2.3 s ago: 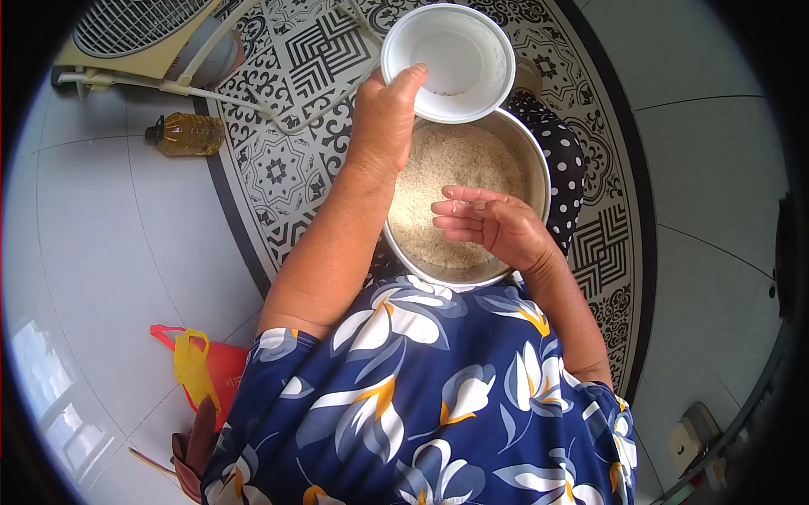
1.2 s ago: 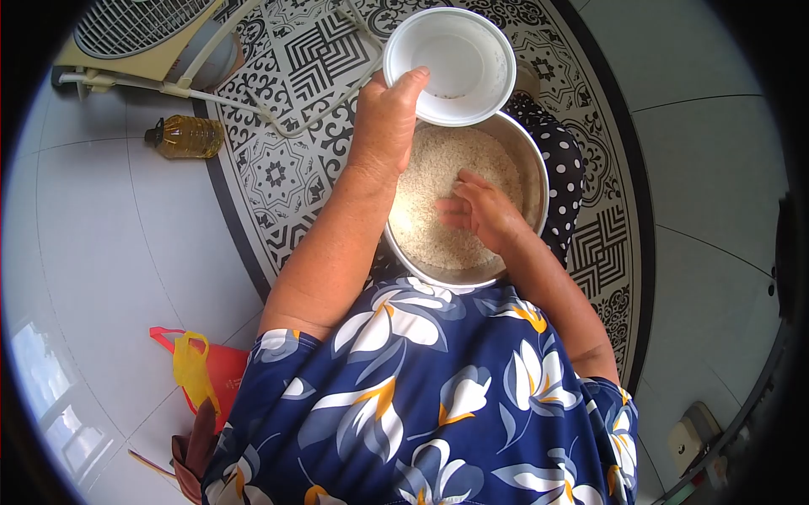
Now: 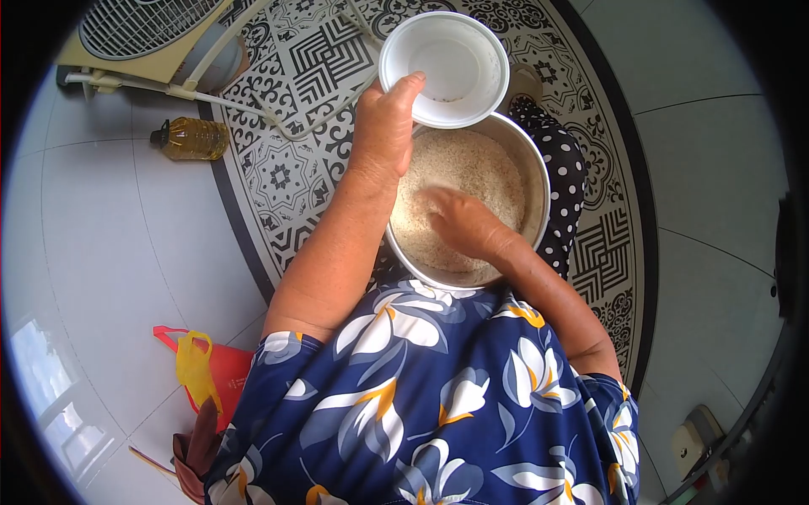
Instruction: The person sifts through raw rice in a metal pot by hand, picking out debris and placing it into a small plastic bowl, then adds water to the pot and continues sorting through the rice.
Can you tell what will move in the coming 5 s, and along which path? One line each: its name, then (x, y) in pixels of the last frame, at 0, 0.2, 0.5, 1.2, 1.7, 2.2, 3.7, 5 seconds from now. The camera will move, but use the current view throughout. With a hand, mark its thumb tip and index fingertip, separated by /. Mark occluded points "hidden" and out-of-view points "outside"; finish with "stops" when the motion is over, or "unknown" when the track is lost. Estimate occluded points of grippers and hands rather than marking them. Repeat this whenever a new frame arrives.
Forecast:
right hand: (436, 222)/(424, 201) (464, 180)/(470, 147) (488, 183)/(492, 158) (421, 255)/(405, 245) (434, 255)/(427, 246) (469, 200)/(475, 162) (463, 242)/(460, 237) (459, 197)/(447, 196)

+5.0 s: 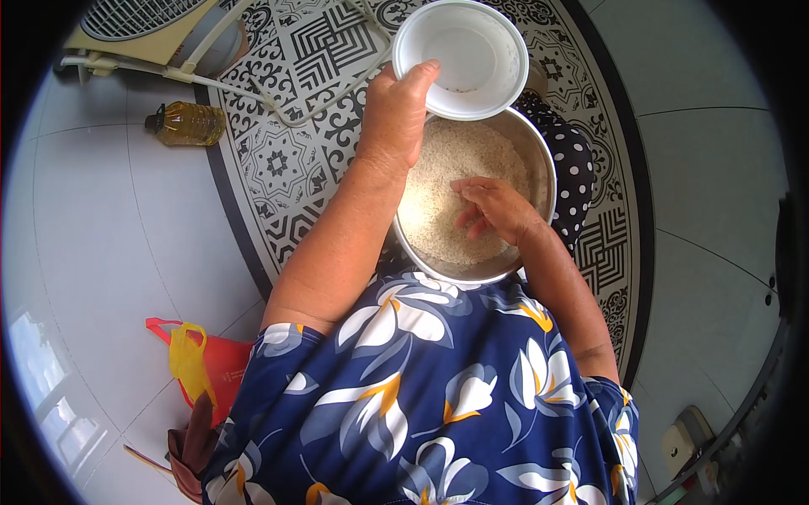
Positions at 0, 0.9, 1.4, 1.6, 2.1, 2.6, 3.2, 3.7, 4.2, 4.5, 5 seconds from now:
small white plastic bowl: (460, 59) (458, 59) (457, 59) (457, 60) (455, 59) (455, 58) (456, 59) (456, 59) (447, 58) stops
right hand: (467, 190)/(454, 188) (481, 179)/(469, 174) (460, 189)/(452, 186) (459, 189)/(450, 186) (477, 176)/(465, 174) (467, 189)/(459, 186) (455, 191)/(447, 189) (466, 191)/(448, 187) (471, 184)/(459, 179) (460, 191)/(450, 187) (428, 243)/(416, 232)

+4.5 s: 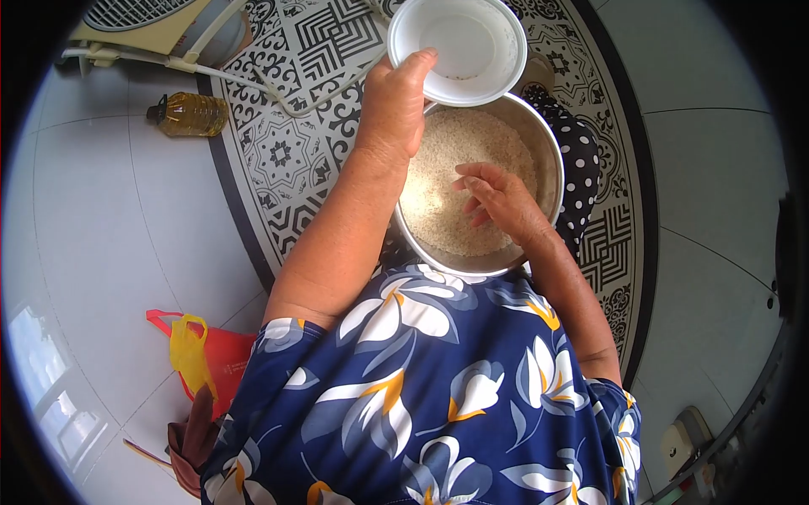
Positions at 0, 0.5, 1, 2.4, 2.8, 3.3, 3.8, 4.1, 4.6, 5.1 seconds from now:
right hand: (471, 182)/(460, 178) (438, 234)/(426, 222) (488, 174)/(490, 148) (463, 203)/(463, 177) (492, 183)/(500, 159) (450, 220)/(438, 200) (474, 193)/(473, 169) (504, 176)/(507, 156) (494, 193)/(495, 178) (474, 181)/(465, 166)

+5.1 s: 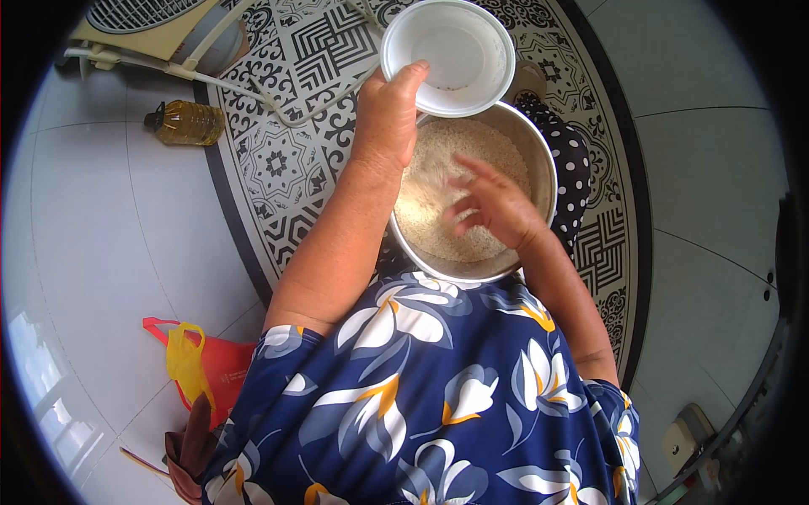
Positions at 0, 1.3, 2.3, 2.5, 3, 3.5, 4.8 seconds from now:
right hand: (464, 187)/(456, 173) (470, 205)/(465, 211) (479, 188)/(471, 179) (481, 179)/(471, 176) (497, 156)/(474, 149) (484, 174)/(473, 167) (483, 163)/(470, 158)

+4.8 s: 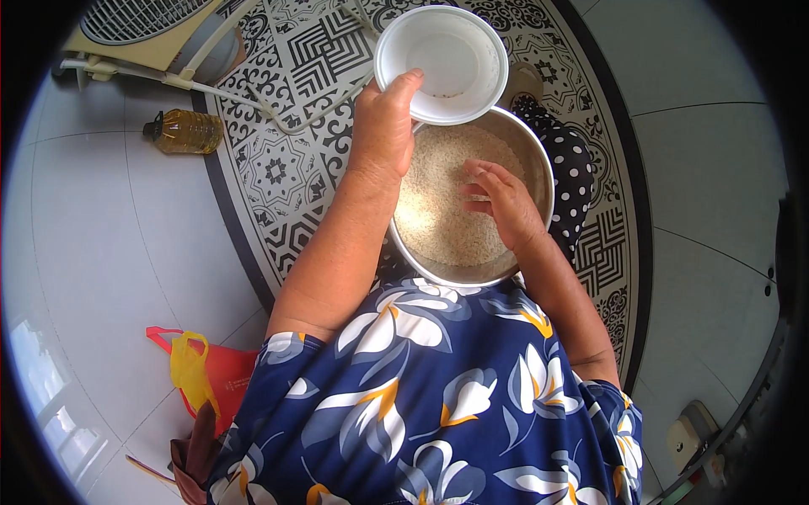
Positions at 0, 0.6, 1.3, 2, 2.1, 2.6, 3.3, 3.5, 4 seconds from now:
right hand: (480, 169)/(468, 164) (429, 218)/(434, 209) (486, 194)/(479, 188) (501, 156)/(479, 157) (508, 168)/(490, 168) (462, 206)/(450, 212) (500, 185)/(482, 187) (483, 195)/(467, 196) (461, 179)/(444, 189)

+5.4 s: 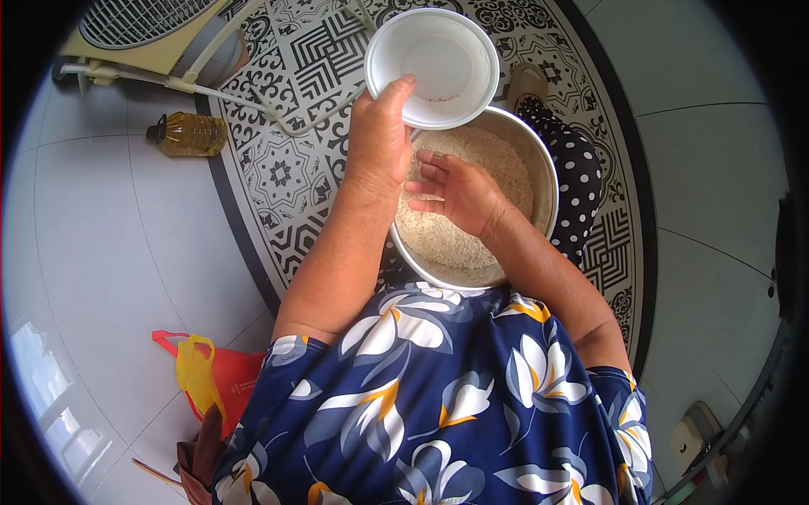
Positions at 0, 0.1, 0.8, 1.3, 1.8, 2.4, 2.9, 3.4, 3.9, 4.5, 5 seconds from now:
small white plastic bowl: hidden hidden hidden (426, 69) (423, 71) (423, 72) (410, 77) (439, 73) (473, 87) (428, 120) (428, 114)
metal pot of raw rice: (471, 198) (471, 198) (471, 198) (471, 198) (471, 198) (471, 198) (471, 198) (472, 197) (482, 219) (476, 242) (487, 247)
right hand: (439, 155)/(416, 158) (439, 155)/(416, 158) (446, 155)/(418, 158) (461, 144)/(433, 141) (432, 208)/(421, 192) (565, 170)/(560, 142) (570, 196)/(582, 172) (538, 231)/(534, 215) (546, 259)/(541, 236) (539, 276)/(541, 249) (549, 288)/(555, 259)

